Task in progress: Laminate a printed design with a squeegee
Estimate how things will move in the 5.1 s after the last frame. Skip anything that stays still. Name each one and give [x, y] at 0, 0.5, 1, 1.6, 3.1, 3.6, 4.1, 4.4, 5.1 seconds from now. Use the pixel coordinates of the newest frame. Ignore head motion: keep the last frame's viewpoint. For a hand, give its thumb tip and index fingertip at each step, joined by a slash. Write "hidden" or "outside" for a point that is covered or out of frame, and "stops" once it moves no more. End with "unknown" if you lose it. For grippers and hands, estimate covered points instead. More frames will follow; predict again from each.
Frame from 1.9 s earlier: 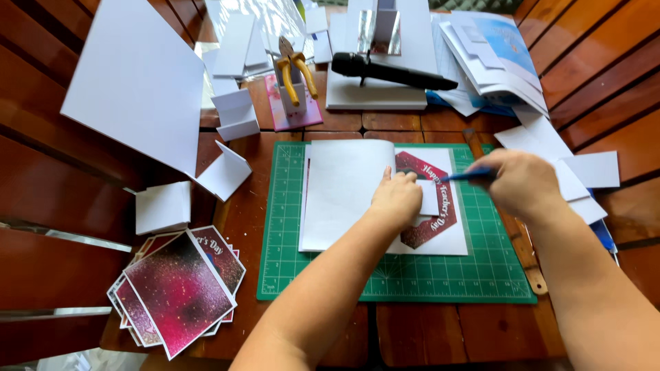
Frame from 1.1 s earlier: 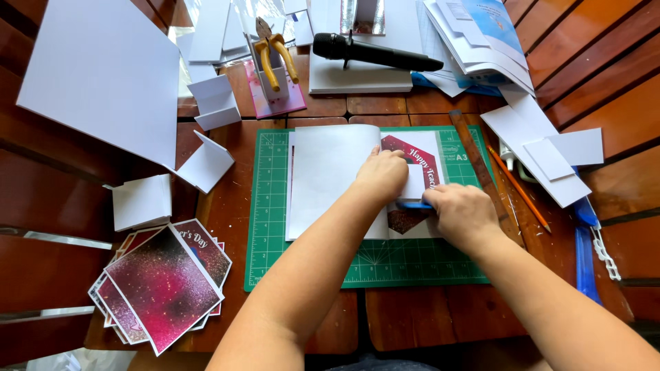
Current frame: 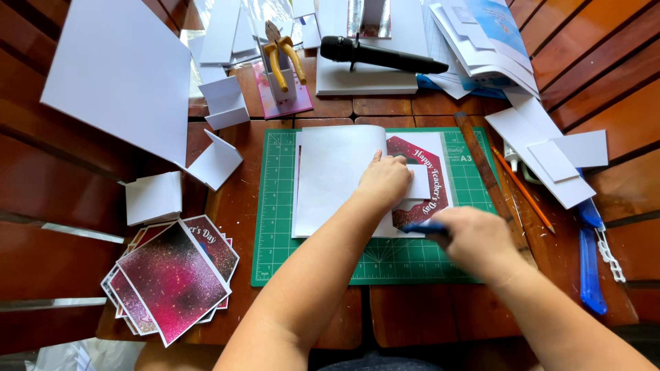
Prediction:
blue squeegee: [428, 229] [459, 175] [414, 183] [411, 185] [411, 178] [410, 172] [399, 170] [391, 168] [373, 164]
white gridded backing paper: [339, 179] [339, 179] [344, 181] [350, 177] [351, 174] [360, 179] [364, 175] [351, 176] [309, 178]
left hand: [409, 182]/[406, 181] [302, 168]/[293, 152] [298, 171]/[295, 171] [310, 183]/[301, 175] [326, 167]/[328, 172] [331, 159]/[323, 172] [307, 157]/[301, 170] [291, 153]/[285, 166] [250, 145]/[246, 160]
right hand: [433, 236]/[435, 230] [443, 165]/[465, 145] [412, 172]/[429, 148] [408, 175]/[427, 152] [407, 168]/[426, 146] [400, 169]/[418, 146] [403, 148]/[400, 155] [398, 140]/[384, 150] [357, 172]/[371, 150]

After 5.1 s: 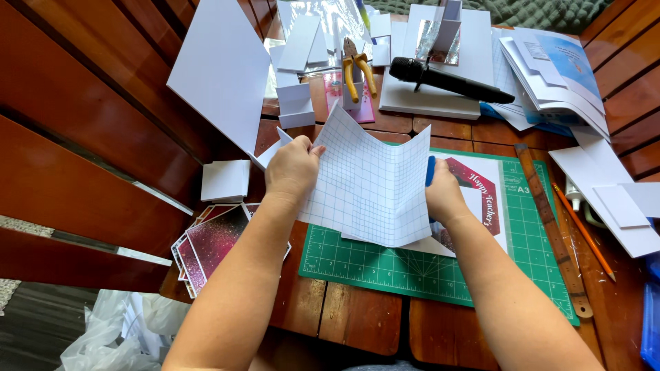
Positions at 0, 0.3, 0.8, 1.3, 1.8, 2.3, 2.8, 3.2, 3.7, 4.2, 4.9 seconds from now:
blue squeegee: [430, 180] [418, 185] [398, 187] [381, 187] [373, 187] [361, 187] [425, 184] [495, 219] [536, 230] [484, 189] [478, 160]
white gridded backing paper: [368, 183] [352, 181] [323, 173] [302, 169] [290, 169] [265, 161] outside outside [118, 339] [101, 318] [101, 318]
left hand: [321, 146]/[313, 159] [304, 137]/[299, 151] [275, 124]/[268, 139] [251, 113]/[243, 131] [238, 112]/[232, 130] [220, 108]/[208, 121] outside outside [139, 363]/outside [103, 345]/[57, 363] [341, 202]/[344, 196]
right hand: [414, 185]/[429, 167] [408, 183]/[422, 164] [391, 182]/[409, 163] [377, 182]/[396, 162] [370, 182]/[389, 162] [362, 178]/[381, 160] [426, 171]/[444, 153] [499, 205]/[510, 194] [527, 226]/[535, 211] [483, 197]/[476, 200] [470, 153]/[492, 139]

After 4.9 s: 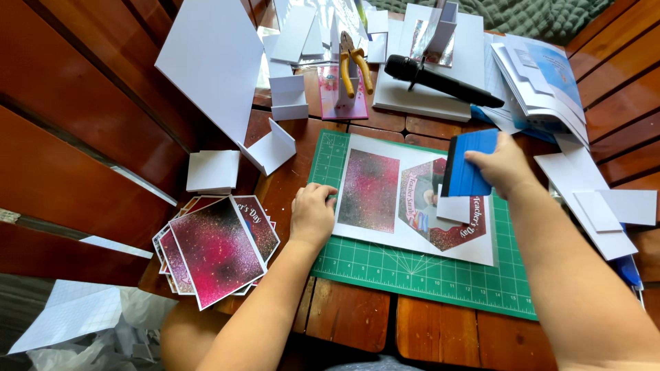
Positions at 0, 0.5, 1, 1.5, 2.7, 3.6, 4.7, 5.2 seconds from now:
blue squeegee: [469, 163] [451, 177] [447, 175] [418, 169] [371, 158] [449, 206] [363, 194] [395, 147]
right hand: [462, 156]/[483, 143] [449, 168]/[470, 149] [442, 167]/[469, 149] [411, 160]/[436, 145] [364, 148]/[383, 139] [442, 201]/[467, 179] [360, 186]/[382, 164] [389, 158]/[391, 139]

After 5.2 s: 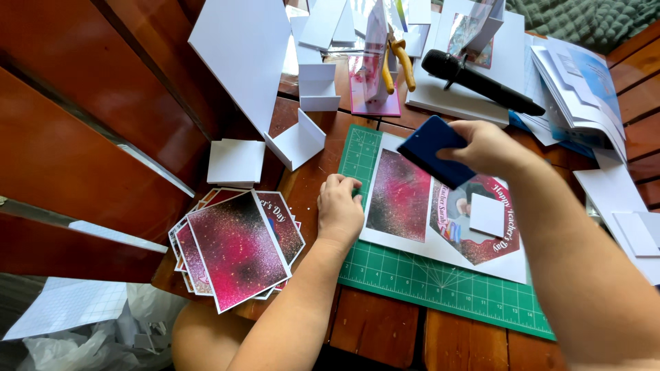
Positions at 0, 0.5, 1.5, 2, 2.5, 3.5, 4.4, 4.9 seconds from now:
blue squeegee: [437, 151] [440, 157] [420, 223] [443, 162] [408, 180] [396, 219] [412, 169] [410, 160]
left hand: [358, 198]/[358, 189] [367, 197]/[365, 187] [352, 186]/[358, 181] [353, 189]/[355, 180] [351, 188]/[353, 180] [367, 218]/[360, 181] [375, 226]/[360, 183] [375, 226]/[373, 197]
right hand: [431, 163]/[432, 142] [436, 161]/[434, 131] [420, 228]/[416, 196] [434, 169]/[444, 138] [400, 185]/[410, 151] [410, 220]/[395, 208] [407, 168]/[394, 156] [403, 156]/[395, 148]

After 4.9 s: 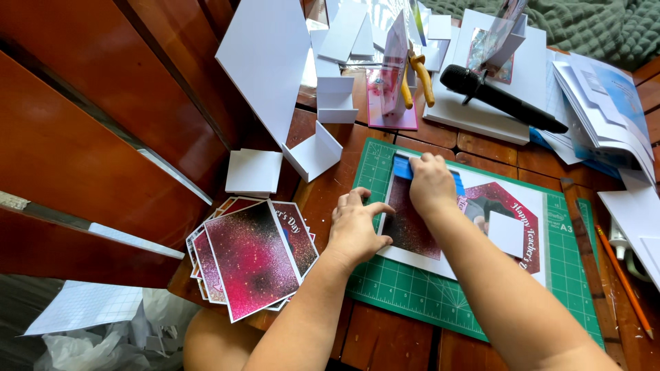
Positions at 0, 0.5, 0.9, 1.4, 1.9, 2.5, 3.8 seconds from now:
blue squeegee: [427, 175] [492, 159] [454, 202] [460, 196] [458, 198] [451, 183] [428, 185]
right hand: [420, 171]/[411, 162] [488, 164]/[490, 146] [473, 203]/[455, 195] [466, 197]/[449, 184] [460, 201]/[446, 187] [449, 182]/[436, 173] [425, 180]/[417, 178]

